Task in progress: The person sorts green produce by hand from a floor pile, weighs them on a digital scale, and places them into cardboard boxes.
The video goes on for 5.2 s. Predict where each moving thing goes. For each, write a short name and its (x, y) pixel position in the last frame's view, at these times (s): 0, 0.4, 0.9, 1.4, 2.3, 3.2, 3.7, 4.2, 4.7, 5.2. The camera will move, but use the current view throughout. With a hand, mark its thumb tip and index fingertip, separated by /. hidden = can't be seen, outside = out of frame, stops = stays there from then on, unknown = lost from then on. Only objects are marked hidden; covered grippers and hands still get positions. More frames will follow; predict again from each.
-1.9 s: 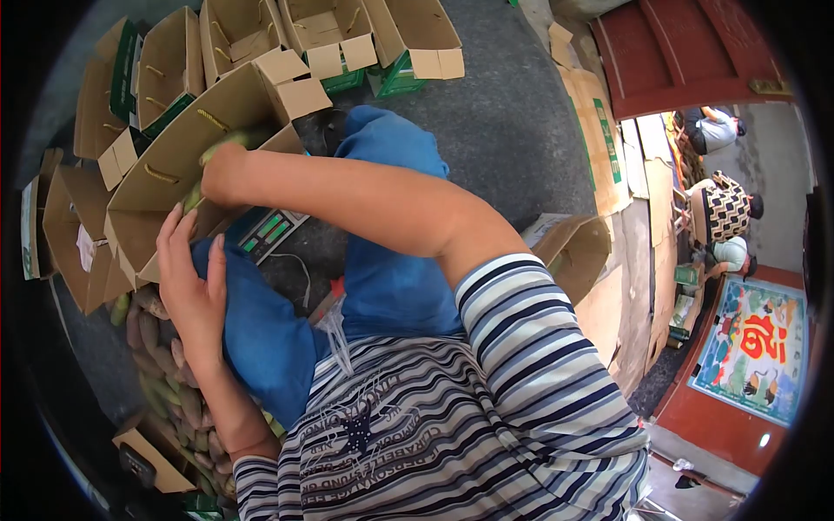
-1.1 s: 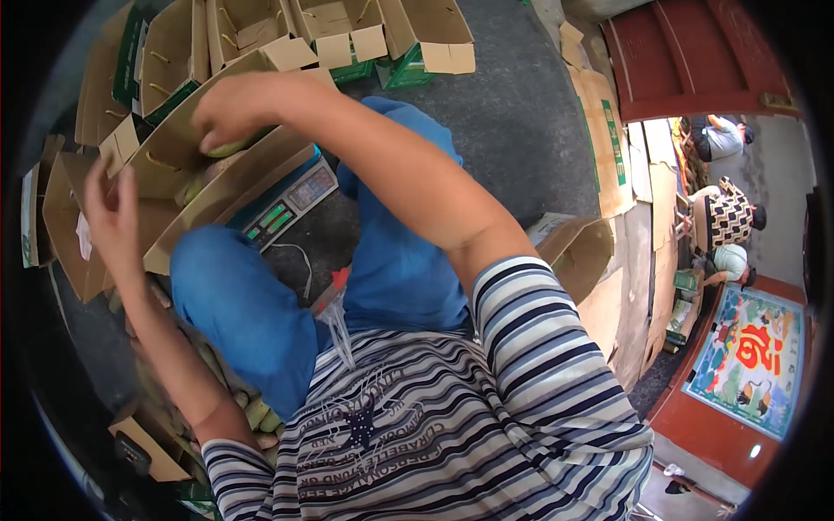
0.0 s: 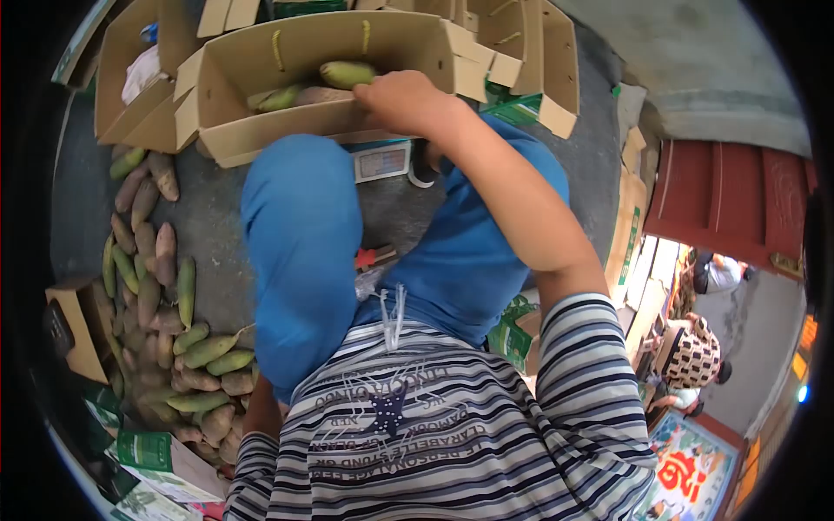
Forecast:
cardboard box with yellow rope handles: (326, 85) (314, 80) (313, 75) (287, 93) (286, 90) (313, 78) (276, 98) (283, 89) (310, 83) (319, 81)
long green radish with root: (210, 349) (210, 349) (210, 349) (197, 356) (216, 346) (256, 85) (283, 86) stops
thick green radish: hidden hidden hidden hidden hidden hidden (261, 381) (265, 372) (157, 223) (348, 76)
left hand: (263, 335)/(251, 332) (266, 340)/(254, 339) (171, 150)/(119, 137) (218, 342)/(201, 342) (200, 346)/(183, 352) (174, 155)/(137, 145) (274, 401)/(257, 393) (272, 387)/(253, 383) (180, 254)/(147, 248) (261, 118)/(249, 88)

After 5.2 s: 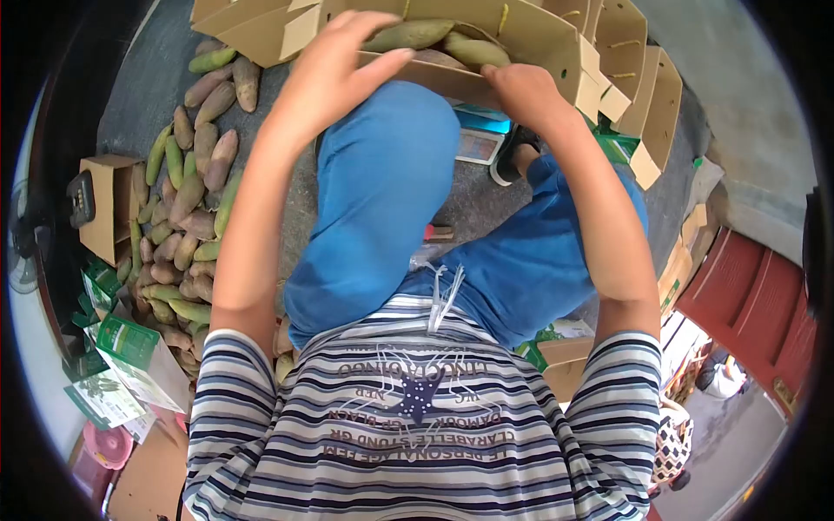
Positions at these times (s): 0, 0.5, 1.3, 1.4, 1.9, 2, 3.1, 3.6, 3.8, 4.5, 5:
cardboard box with yellow rope handles: (450, 46) (455, 66) stops
long green radish with root: (410, 35) (410, 35) (427, 34) (429, 34) (424, 33) (427, 33) (427, 38) (426, 41) (426, 42) (420, 32) (420, 32)
thick green radish: (477, 52) (477, 52) (528, 62) (526, 58) (479, 54) (475, 54) (468, 53) (468, 56) (467, 56) (463, 48) (463, 48)
left hand: (405, 54)/(400, 20) (462, 68)/(456, 8) (421, 63)/(416, 37) (419, 67)/(410, 43) (409, 71)/(403, 47) (409, 71)/(407, 43) (420, 72)/(428, 43) stops
right hand: (499, 89)/(494, 80) (515, 72)/(531, 70) (549, 34)/(571, 31) (549, 27)/(569, 27) (472, 36)/(479, 20) (476, 38)/(483, 24) (497, 79)/(502, 64) stops

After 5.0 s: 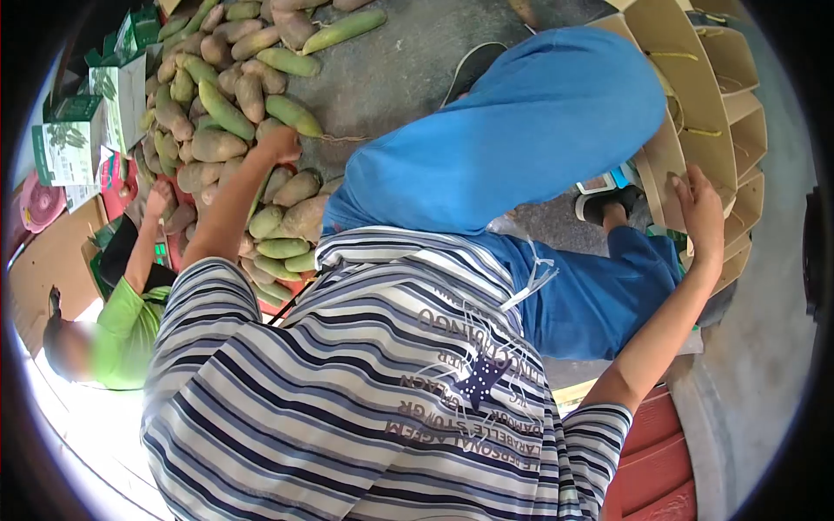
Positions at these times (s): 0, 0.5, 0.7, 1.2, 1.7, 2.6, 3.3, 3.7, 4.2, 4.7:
cardboard box with yellow rope handles: (678, 104) (678, 104) (678, 104) (668, 116) (675, 125) (666, 127) (666, 114) (670, 103) (672, 103) (681, 124)
green printed cardboard box: (551, 385) (551, 385) (551, 385) (551, 385) (551, 385) (551, 385) (504, 385) (503, 383) (498, 391) (569, 443)
plump brown radish: (305, 216) (315, 221) (314, 221) (354, 10) (678, 146) stops
left hand: (294, 159)/(291, 145) (330, 212)/(321, 199) (329, 211)/(323, 203) (357, 10)/outside (754, 167)/(778, 136) (654, 126)/(672, 112) (644, 107)/(665, 94) (649, 97)/(660, 83) (644, 95)/(661, 86) (646, 111)/(656, 104)
right hand: (680, 179)/(689, 166) (681, 178)/(683, 169) (678, 178)/(678, 170) (681, 183)/(681, 173) (682, 182)/(679, 178) (603, 348)/(607, 346) (469, 392)/(463, 391) (463, 388)/(453, 385) (454, 390)/(444, 387) (554, 408)/(558, 411)

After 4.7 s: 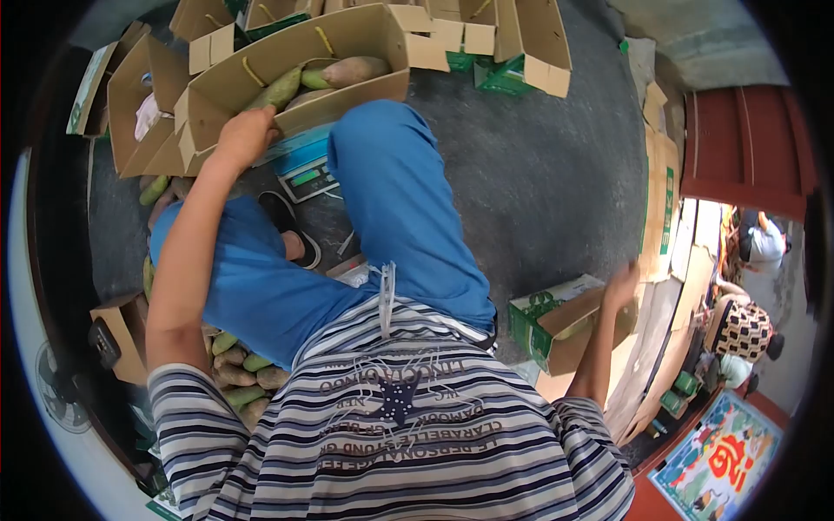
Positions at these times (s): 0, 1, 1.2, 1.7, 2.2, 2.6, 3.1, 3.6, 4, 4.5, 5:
cardboard box with yellow rope handles: (300, 81) (399, 80) (531, 151) (615, 254) (629, 253) stops
cardboard box without handles: (532, 49) (532, 49) (532, 49) (532, 49) (532, 49) (535, 34) (543, 154) (540, 156) (520, 99) (355, 39) (292, 81)
left hand: (271, 133)/(267, 121) (375, 129)/(375, 125) (506, 172)/(502, 172) (434, 98)/(449, 81) (300, 123)/(302, 108) (301, 130)/(299, 113) (306, 127)/(306, 109) (292, 134)/(290, 119) (288, 125)/(285, 106) (289, 163)/(278, 150) (287, 166)/(275, 152)
right hand: (626, 265)/(634, 260) (463, 70)/(469, 61) (576, 170)/(577, 168) (619, 281)/(615, 290) (577, 108)/(578, 100) (517, 67)/(523, 73) (530, 236)/(541, 239) (519, 178)/(526, 183) (524, 166)/(532, 157) (386, 86)/(393, 72) (337, 102)/(329, 90)

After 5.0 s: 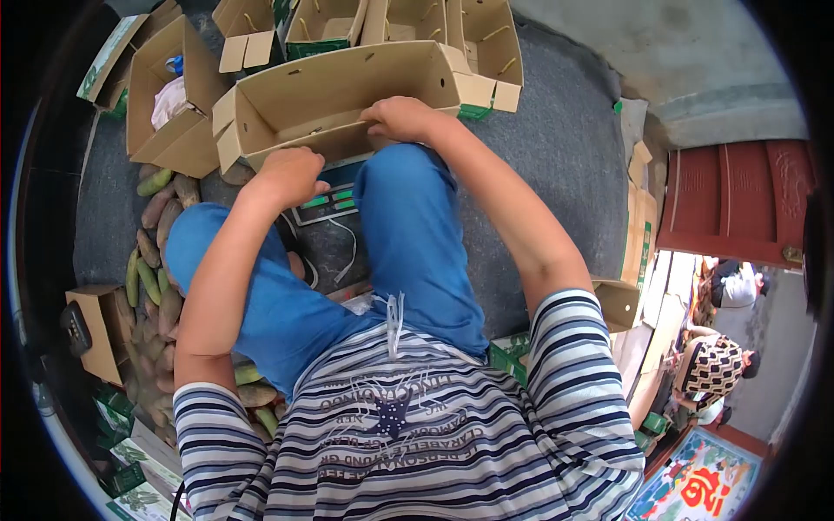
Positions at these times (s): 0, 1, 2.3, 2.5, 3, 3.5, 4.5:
cardboard box without handles: (339, 107) (274, 131) (267, 151) (266, 144) (304, 125) (330, 119) (274, 139)
pinkish brown radish: hidden hidden (261, 451) (261, 450) (222, 340) (269, 107) hidden
left hand: (321, 189)/(309, 173) (348, 176)/(348, 167) (256, 433)/(245, 433) (262, 432)/(244, 430) (235, 334)/(208, 340) (283, 121)/(243, 74) (209, 411)/(201, 421)
right hand: (374, 136)/(366, 123) (360, 141)/(352, 134) (353, 135)/(355, 123) (352, 140)/(354, 129) (359, 147)/(355, 136) (358, 143)/(355, 133) (364, 135)/(358, 131)

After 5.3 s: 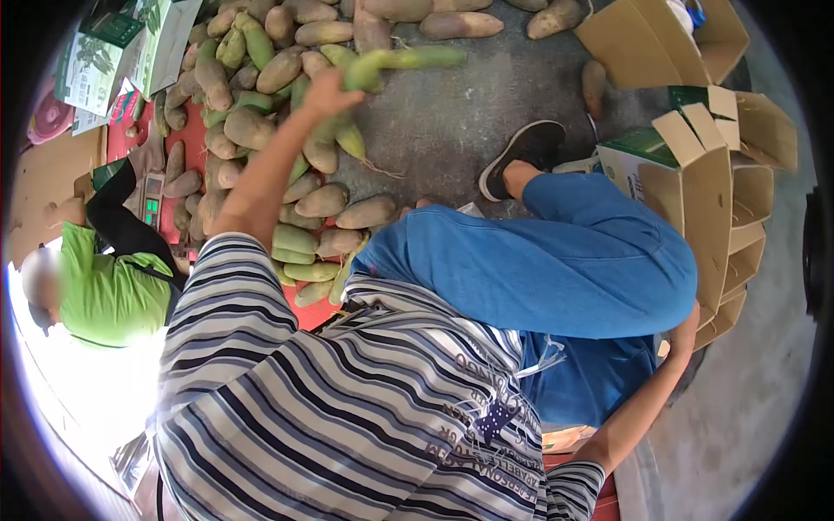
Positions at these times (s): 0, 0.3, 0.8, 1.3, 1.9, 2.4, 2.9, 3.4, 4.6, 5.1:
cardboard box without handles: (688, 208) (688, 210) (688, 258) (685, 223) (690, 243) (692, 224) (688, 209) (687, 209) (687, 224) (687, 214)
curved green radish: (365, 72) (506, 126) (727, 237) (698, 214) (665, 193) (665, 193) (665, 193) (665, 193) (665, 193) hidden
plump brown radish: hidden hidden hidden (425, 186) (614, 117) (694, 270) (694, 270) (694, 270) (694, 270) hidden
left hand: (360, 97)/(347, 75) (494, 146)/(493, 113) (730, 267)/(741, 205) (413, 200)/(421, 171) (603, 147)/(601, 106) (636, 175)/(644, 140) (297, 109)/(268, 95) (320, 111)/(292, 97) (634, 173)/(655, 142) (324, 148)/(304, 140)

